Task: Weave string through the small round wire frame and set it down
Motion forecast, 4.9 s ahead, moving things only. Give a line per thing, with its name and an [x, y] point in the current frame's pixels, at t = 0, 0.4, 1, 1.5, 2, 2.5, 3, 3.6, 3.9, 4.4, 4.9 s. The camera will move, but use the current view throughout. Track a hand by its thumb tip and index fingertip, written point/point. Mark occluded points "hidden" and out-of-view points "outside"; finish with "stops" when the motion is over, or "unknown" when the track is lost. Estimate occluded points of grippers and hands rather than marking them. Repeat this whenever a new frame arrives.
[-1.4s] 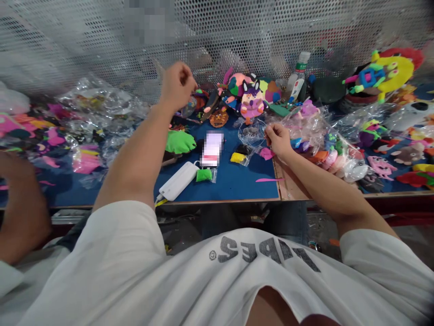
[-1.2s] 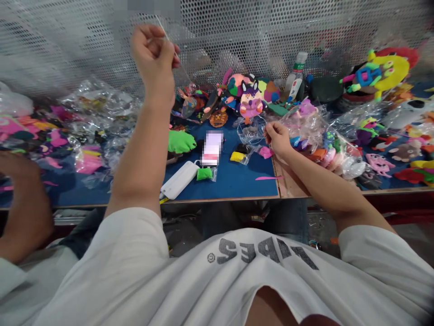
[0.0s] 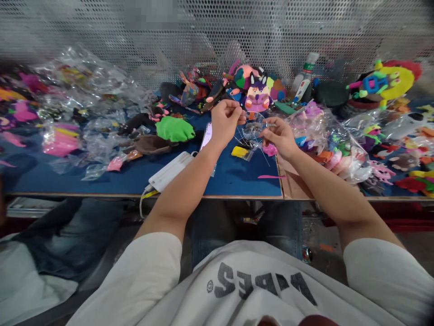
round wire frame: [252, 129] [252, 129] [254, 128] [253, 126] [256, 122] [257, 121] [255, 125] [254, 121] [257, 122] [251, 121] [253, 121]
thin stiff white string: [250, 134] [248, 125] [249, 124] [244, 116] [244, 112] [245, 113] [246, 115] [247, 111] [249, 113] stops
left hand: [245, 103]/[239, 107] [244, 101]/[239, 106] [244, 103]/[242, 113] [236, 99]/[237, 110] [243, 103]/[244, 107] [255, 116]/[251, 112] [256, 115]/[258, 117] [258, 115]/[258, 116] [261, 119]/[260, 120] [256, 115]/[255, 117] [257, 116]/[257, 118]
right hand: [264, 130]/[265, 124] [257, 139]/[261, 131] [260, 135]/[263, 129] [263, 130]/[263, 131] [260, 133]/[266, 137] [262, 133]/[267, 137] [263, 132]/[266, 134] [266, 123]/[269, 134] [267, 124]/[271, 132] [267, 137]/[266, 139] [268, 137]/[267, 145]

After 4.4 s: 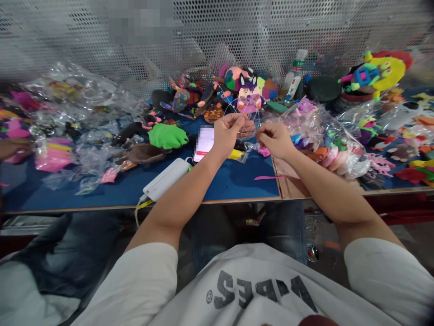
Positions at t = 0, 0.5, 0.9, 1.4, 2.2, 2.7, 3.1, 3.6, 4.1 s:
round wire frame: [242, 122] [244, 122] [243, 120] [247, 122] [248, 124] [249, 126] [249, 125] [247, 131] [248, 131]
thin stiff white string: [239, 113] [241, 114] [239, 112] [244, 118] [245, 121] [248, 129] [249, 143] [248, 144] [248, 137]
left hand: [246, 115]/[246, 118] [247, 117]/[248, 119] [247, 116]/[248, 120] [251, 121]/[250, 123] [250, 120]/[250, 123] [259, 138]/[256, 117] [261, 136]/[246, 106] [260, 132]/[232, 99] [252, 124]/[244, 121]
right hand: [259, 137]/[258, 139] [260, 138]/[260, 145] [259, 125]/[258, 127] [261, 125]/[258, 121] [262, 122]/[262, 125] [266, 124]/[266, 124] [264, 125]/[265, 125] [262, 131]/[261, 133] [257, 131]/[259, 138]

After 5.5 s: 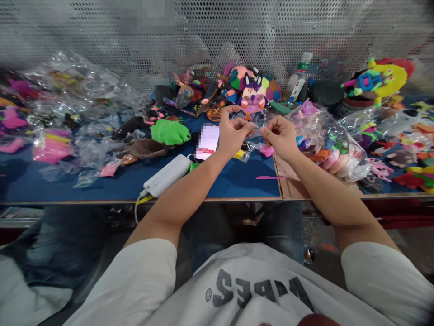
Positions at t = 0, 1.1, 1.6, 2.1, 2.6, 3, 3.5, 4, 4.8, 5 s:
thin stiff white string: [248, 125] [246, 125] [252, 118] [252, 101] [251, 109] [246, 102] [256, 111] [246, 124] [238, 114] [239, 115]
left hand: [255, 121]/[241, 109] [253, 120]/[241, 110] [254, 121]/[246, 112] [255, 119]/[246, 113] [255, 121]/[246, 117] [256, 123]/[247, 118] [257, 124]/[250, 121] [256, 121]/[248, 121] [257, 122]/[249, 122] [256, 118]/[248, 124]
right hand: [259, 128]/[267, 132] [258, 132]/[258, 139] [260, 130]/[258, 140] [262, 127]/[259, 141] [258, 130]/[261, 129] [258, 130]/[256, 132] [259, 127]/[260, 134] [263, 128]/[258, 128] [260, 131]/[257, 132] [262, 130]/[260, 125]

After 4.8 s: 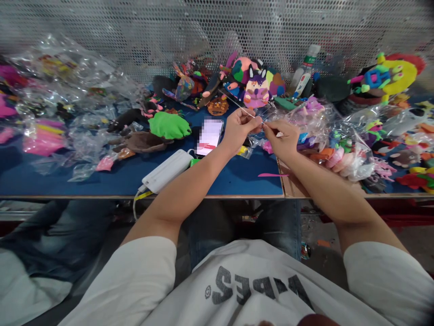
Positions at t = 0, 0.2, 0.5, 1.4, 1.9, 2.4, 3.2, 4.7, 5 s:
left hand: [262, 117]/[253, 117] [261, 113]/[252, 119] [257, 110]/[250, 117] [264, 118]/[255, 123] [255, 111]/[251, 117] [263, 119]/[255, 124] [260, 117]/[248, 119] [255, 110]/[249, 112] [259, 114]/[257, 118]
right hand: [265, 127]/[261, 128] [267, 126]/[265, 120] [270, 125]/[268, 119] [260, 132]/[266, 131] [264, 127]/[264, 129] [267, 131]/[267, 131] [264, 131]/[266, 132] [268, 118]/[266, 130] [268, 118]/[268, 128]

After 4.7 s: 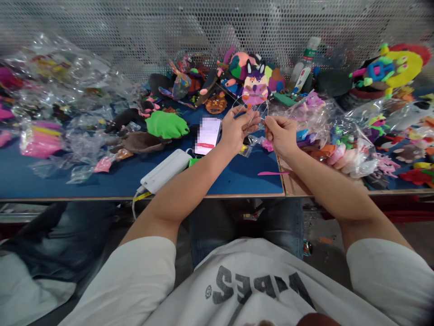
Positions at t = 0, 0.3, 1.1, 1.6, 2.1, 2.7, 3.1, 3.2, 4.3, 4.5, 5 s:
round wire frame: [250, 116] [251, 115] [250, 114] [252, 114] [254, 109] [254, 111] [256, 113] [256, 114] [257, 114] [257, 112] [261, 106]
thin stiff white string: [240, 101] [239, 100] [236, 98] [239, 102] [233, 100] [239, 96] [241, 101] [240, 101] [239, 101] [240, 101] [249, 114]
left hand: [253, 107]/[247, 109] [258, 111]/[256, 114] [262, 116]/[254, 116] [262, 115]/[255, 115] [260, 110]/[252, 111] [262, 118]/[254, 116] [263, 121]/[256, 120] stops
right hand: [266, 115]/[265, 127] [267, 114]/[267, 125] [267, 115]/[266, 126] [268, 117]/[268, 126] [274, 113]/[275, 114] [262, 127]/[266, 126] [268, 118]/[269, 127] [268, 119]/[269, 127] [259, 125]/[267, 126] [260, 124]/[269, 123] [268, 119]/[279, 108]

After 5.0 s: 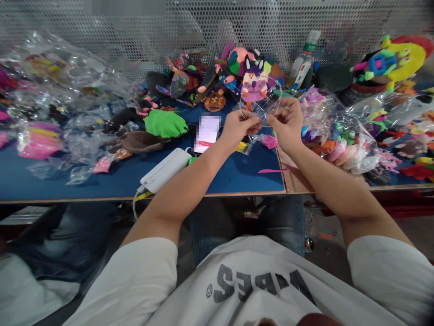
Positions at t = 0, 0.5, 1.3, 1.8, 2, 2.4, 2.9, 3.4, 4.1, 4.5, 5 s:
round wire frame: [260, 102] [260, 104] [257, 106] [256, 107] [255, 107] [256, 104] [255, 106] [255, 105] [256, 110] stops
thin stiff white string: [248, 110] [244, 113] [241, 113] [239, 114] [238, 116] [239, 116] [240, 114] [239, 113] [239, 115] stops
left hand: [261, 117]/[254, 119] [264, 120]/[256, 123] [263, 110]/[264, 119] [259, 112]/[261, 122] [260, 115]/[261, 125] [260, 115]/[261, 125] [257, 114]/[259, 125] [257, 112]/[259, 123] [258, 115]/[260, 124] [258, 116]/[259, 128] [260, 116]/[261, 125]
right hand: [269, 116]/[279, 104] [269, 110]/[281, 101] [267, 113]/[280, 106] [265, 115]/[268, 117] [263, 118]/[270, 116] [264, 117]/[269, 115] [266, 120]/[268, 116] [264, 117]/[272, 107] [264, 120]/[272, 111] [264, 115]/[268, 122] [262, 120]/[271, 119]

